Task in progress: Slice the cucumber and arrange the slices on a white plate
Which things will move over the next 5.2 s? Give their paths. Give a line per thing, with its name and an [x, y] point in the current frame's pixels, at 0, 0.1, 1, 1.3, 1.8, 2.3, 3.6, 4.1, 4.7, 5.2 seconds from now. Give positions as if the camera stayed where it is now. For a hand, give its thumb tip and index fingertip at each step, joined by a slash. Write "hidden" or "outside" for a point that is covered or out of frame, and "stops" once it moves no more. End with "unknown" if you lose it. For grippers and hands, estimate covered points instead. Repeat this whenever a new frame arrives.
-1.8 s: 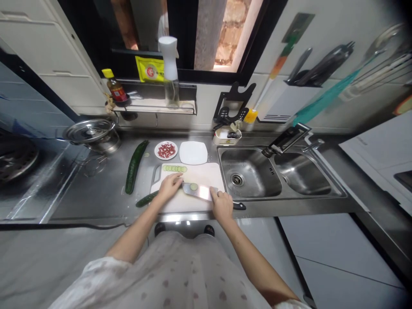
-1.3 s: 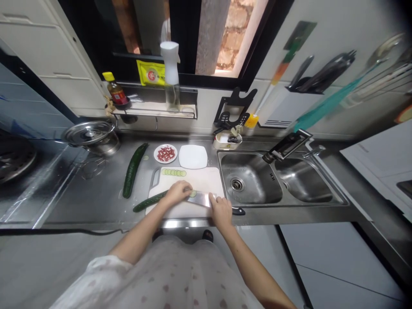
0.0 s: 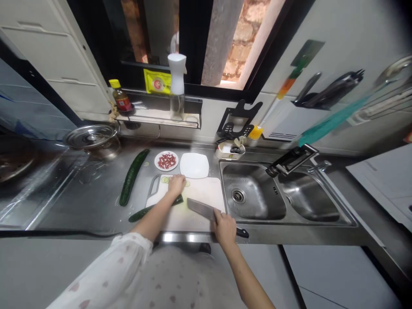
kitchen knife with black handle: [210, 214] [210, 213] [209, 206] [210, 208] [209, 208] [210, 208] [210, 210] [195, 213] [190, 215] [189, 213]
partly sliced cucumber: [155, 208] [155, 208] [157, 206] [151, 197] [140, 196] [142, 196] [141, 199] stops
cucumber slice: [187, 183] [187, 183] [186, 183] [186, 183] [186, 183] [186, 183] [187, 187] [174, 197] stops
left hand: [184, 180]/[184, 181] [184, 180]/[184, 182] [163, 209]/[167, 199] [156, 199]/[153, 191] [148, 193]/[141, 189] [147, 194]/[139, 188] [184, 185]/[185, 184] [171, 196]/[171, 194] [167, 195]/[167, 192] [167, 195]/[167, 192]
right hand: [217, 219]/[215, 209] [216, 220]/[214, 210] [211, 212]/[209, 215] [212, 212]/[211, 216] [210, 211]/[209, 215] [211, 213]/[209, 217] [212, 214]/[212, 219] [200, 218]/[201, 219] [196, 220]/[197, 221] [199, 221]/[196, 219]

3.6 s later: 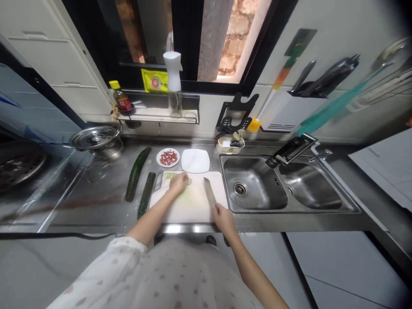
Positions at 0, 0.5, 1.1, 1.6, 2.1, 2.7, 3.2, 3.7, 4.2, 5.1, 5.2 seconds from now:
kitchen knife with black handle: [212, 202] [198, 205] [193, 207] [192, 205] [190, 202] stops
cucumber slice: [189, 181] [177, 192] stops
left hand: [186, 179]/[187, 179] [174, 191]/[174, 189] [171, 190]/[170, 187] stops
right hand: [214, 206]/[214, 211] [203, 210]/[204, 211] [199, 212]/[200, 213] [202, 212]/[199, 211] [198, 208]/[196, 207] [197, 207]/[195, 206] [197, 205]/[195, 205] [196, 200]/[195, 202] [196, 202]/[194, 202] stops

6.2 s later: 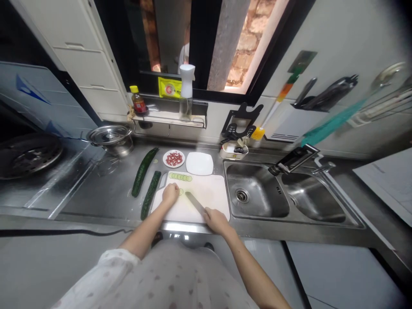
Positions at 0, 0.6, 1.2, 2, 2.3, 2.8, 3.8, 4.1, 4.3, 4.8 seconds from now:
kitchen knife with black handle: [200, 209] [204, 204] [205, 201] [208, 203] [208, 203] [209, 203] [199, 207] stops
cucumber slice: [181, 192] [175, 185] [172, 181] stops
cucumber slice: [189, 179] [189, 179] [189, 179] [189, 179] [189, 179] [190, 179] [183, 193] stops
left hand: [177, 190]/[177, 190] [171, 182]/[173, 181] [167, 180]/[169, 178] [181, 179]/[181, 176] [187, 178]/[188, 176] [189, 177]/[189, 178] [179, 191]/[179, 188] stops
right hand: [205, 213]/[205, 215] [208, 207]/[207, 210] [209, 206]/[208, 209] [212, 207]/[211, 209] [211, 208]/[211, 211] [212, 209]/[212, 212] [204, 212]/[205, 214] stops

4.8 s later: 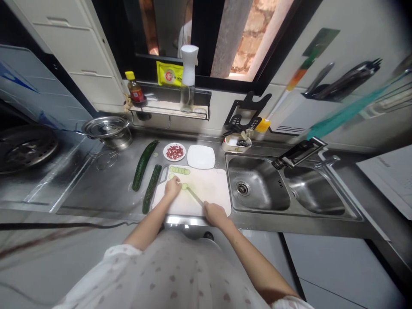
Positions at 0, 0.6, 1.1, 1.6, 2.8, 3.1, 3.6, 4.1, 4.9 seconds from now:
kitchen knife with black handle: [200, 202] [198, 199] [197, 198] [198, 199] [197, 196] [197, 195] [198, 198] [204, 207] [213, 199]
right hand: [207, 208]/[206, 208] [204, 206]/[203, 204] [203, 203]/[201, 203] [206, 205]/[204, 205] [204, 202]/[202, 202] [205, 201]/[202, 200] [205, 203]/[203, 203] [209, 211]/[208, 211] [216, 204]/[216, 207]

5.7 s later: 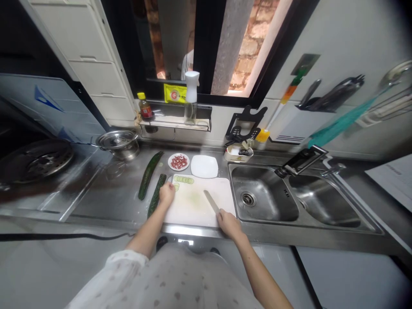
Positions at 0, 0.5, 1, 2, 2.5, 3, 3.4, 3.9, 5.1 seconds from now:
kitchen knife with black handle: [216, 209] [216, 208] [215, 208] [218, 211] [211, 212] [209, 213] stops
cucumber slice: [191, 181] [191, 181] [191, 181] [192, 186] [189, 192] stops
left hand: [172, 187]/[173, 187] [173, 187]/[174, 187] [184, 184]/[186, 182] [188, 186]/[188, 185] [184, 193]/[186, 189] stops
right hand: [219, 213]/[219, 216] [219, 213]/[220, 216] [219, 214]/[219, 216] [222, 218]/[224, 218] [215, 217]/[217, 219] [213, 218]/[215, 220] stops

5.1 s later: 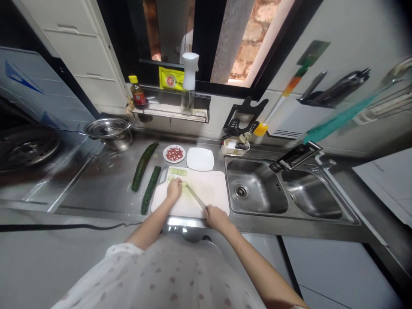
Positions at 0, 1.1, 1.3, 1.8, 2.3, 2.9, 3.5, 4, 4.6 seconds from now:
kitchen knife with black handle: [202, 204] [200, 199] [200, 199] [199, 197] [199, 198] [204, 204] [208, 201] stops
cucumber slice: [184, 184] [184, 184] [184, 184] [184, 184] [184, 184] [185, 184] [185, 184] [184, 184] [172, 182]
left hand: [179, 184]/[181, 182] [179, 184]/[181, 182] [179, 184]/[181, 182] [179, 184]/[182, 182] [179, 183]/[182, 182] [181, 184]/[182, 182] [182, 183]/[183, 183] [179, 183]/[181, 182] [168, 182]/[168, 181]
right hand: [206, 210]/[207, 212] [204, 203]/[205, 204] [204, 203]/[205, 205] [203, 203]/[205, 203] [203, 203]/[205, 205] [209, 211]/[210, 213] [212, 208]/[213, 210] stops

